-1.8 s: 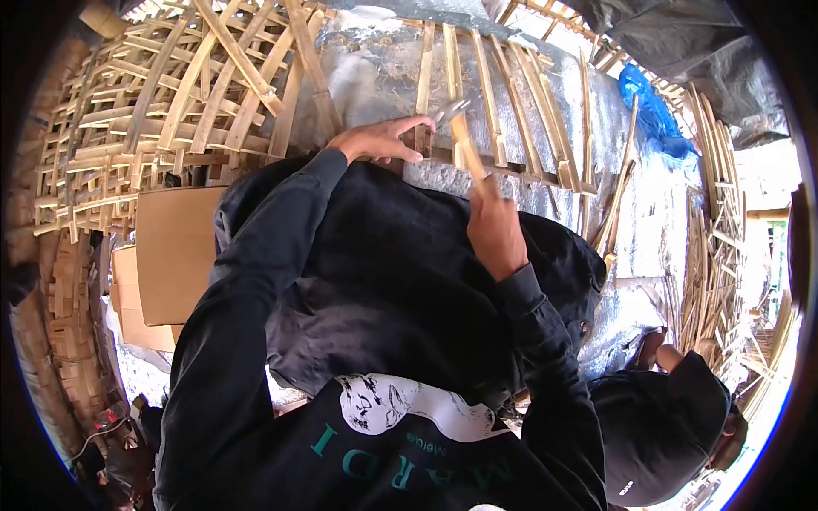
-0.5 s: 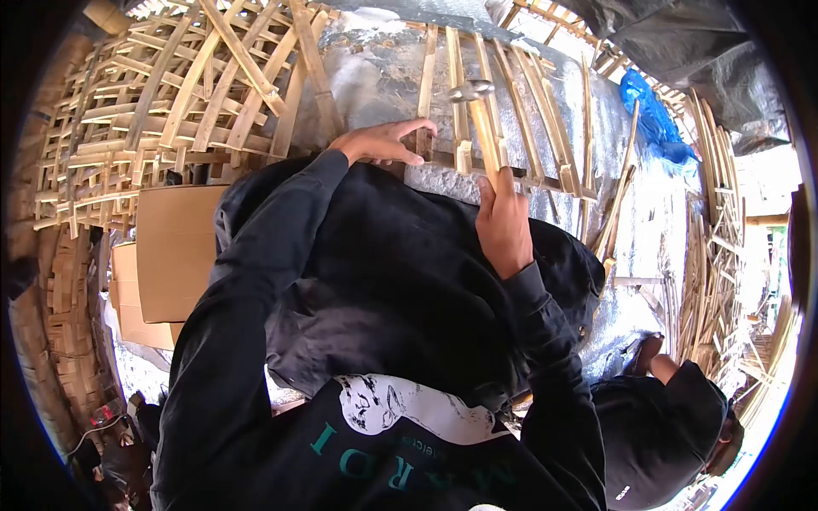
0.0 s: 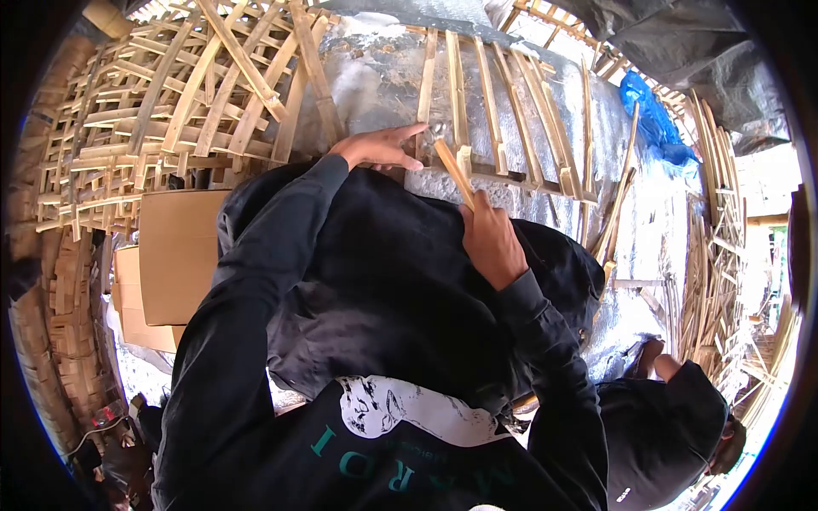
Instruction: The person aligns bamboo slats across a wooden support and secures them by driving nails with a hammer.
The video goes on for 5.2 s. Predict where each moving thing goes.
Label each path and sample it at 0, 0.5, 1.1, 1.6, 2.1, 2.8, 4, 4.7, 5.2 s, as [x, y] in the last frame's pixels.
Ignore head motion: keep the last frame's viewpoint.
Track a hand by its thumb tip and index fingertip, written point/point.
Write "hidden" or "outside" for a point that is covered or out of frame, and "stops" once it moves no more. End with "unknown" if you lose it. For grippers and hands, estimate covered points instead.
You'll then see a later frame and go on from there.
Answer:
claw hammer with wooden handle: [454, 170] [473, 142] [458, 161] [472, 151] [463, 156] [468, 162] [463, 166] [468, 161] [478, 169]
left hand: [418, 168]/[425, 137] [420, 173]/[430, 132] [416, 169]/[427, 122] [418, 172]/[430, 135] [418, 167]/[433, 137] [415, 176]/[435, 131] [405, 169]/[390, 147] [406, 168]/[393, 150] [427, 175]/[428, 118]
right hand: [465, 207]/[478, 201] [467, 193]/[483, 187] [466, 203]/[482, 199] [469, 196]/[481, 192] [470, 196]/[483, 193] [466, 200]/[477, 208] [468, 204]/[480, 211] [473, 201]/[484, 206] [476, 205]/[485, 219]

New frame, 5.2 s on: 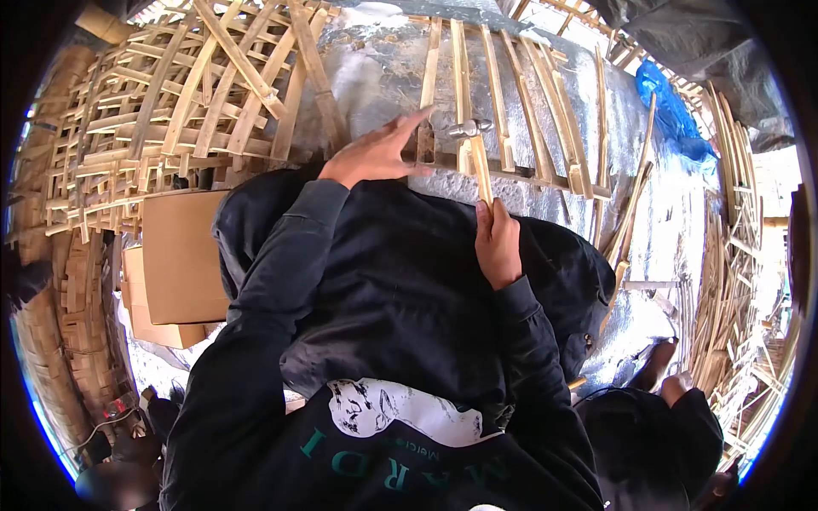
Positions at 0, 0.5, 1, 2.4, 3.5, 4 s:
right hand: [479, 203]/[489, 218] [479, 197]/[490, 213] [477, 198]/[490, 210] [479, 199]/[491, 203] [479, 205]/[489, 210] [479, 197]/[490, 201]

